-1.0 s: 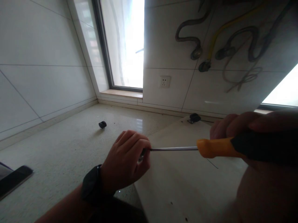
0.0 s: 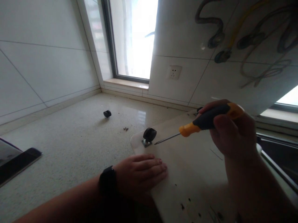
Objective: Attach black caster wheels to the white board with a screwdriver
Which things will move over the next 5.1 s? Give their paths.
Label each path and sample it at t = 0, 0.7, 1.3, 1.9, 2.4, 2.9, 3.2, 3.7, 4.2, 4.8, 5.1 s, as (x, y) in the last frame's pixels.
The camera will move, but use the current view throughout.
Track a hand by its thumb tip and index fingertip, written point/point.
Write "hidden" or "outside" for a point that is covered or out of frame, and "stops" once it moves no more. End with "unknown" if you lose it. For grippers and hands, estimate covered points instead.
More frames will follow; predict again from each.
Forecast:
orange and black screwdriver: (196, 126) (183, 126) (184, 125) (192, 122) (192, 121) (187, 120) (183, 122) (173, 118) (151, 113) stops
white board: (196, 167) (191, 166) (188, 166) (189, 166) (189, 166) (188, 165) (189, 164) (189, 167) (188, 164) (186, 161) (185, 161)
left hand: (158, 202)/(167, 175) (158, 198)/(165, 175) (158, 185)/(165, 174) (137, 158)/(142, 130) (136, 153)/(142, 137) (142, 171)/(147, 157) (152, 191)/(159, 176) (152, 179)/(162, 175) (152, 178)/(162, 175) stops
right hand: (213, 114)/(206, 112) (193, 119)/(187, 115) (200, 110)/(193, 112) (212, 103)/(201, 108) (209, 103)/(199, 109) (203, 104)/(195, 109) (196, 107)/(189, 111) (178, 105)/(182, 95) (154, 102)/(141, 94) (155, 100)/(148, 98) (148, 108)/(153, 101)

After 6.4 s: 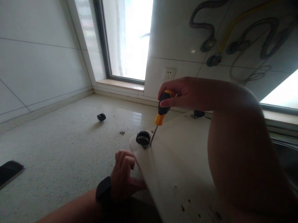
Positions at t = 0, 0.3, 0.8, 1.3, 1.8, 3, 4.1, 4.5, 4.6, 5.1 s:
left hand: (149, 174)/(134, 171) (147, 170)/(140, 157) (142, 171)/(142, 150) (141, 168)/(142, 149) (141, 166)/(142, 149) (140, 162)/(142, 149) stops
right hand: (159, 107)/(162, 104) (164, 111)/(153, 102) (156, 107)/(164, 101) (156, 109)/(167, 102) (160, 113)/(157, 106) (158, 115)/(168, 93) (162, 114)/(170, 93) (168, 109)/(171, 85) (171, 112)/(171, 88) (165, 110)/(170, 90)

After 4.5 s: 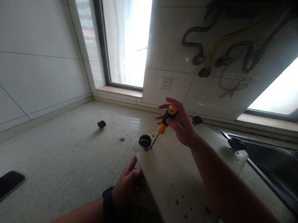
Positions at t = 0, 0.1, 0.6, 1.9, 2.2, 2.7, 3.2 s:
right hand: (165, 119)/(167, 100) (168, 122)/(167, 103) (162, 120)/(167, 104) (162, 119)/(169, 112) (169, 124)/(169, 109) (158, 123)/(163, 107) (158, 122)/(163, 107)

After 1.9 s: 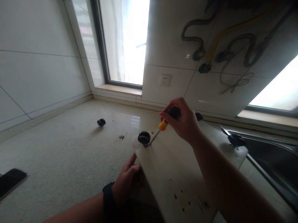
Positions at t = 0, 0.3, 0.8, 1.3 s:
right hand: (161, 116)/(168, 108) (168, 120)/(168, 105) (156, 120)/(162, 104) (157, 119)/(162, 104)

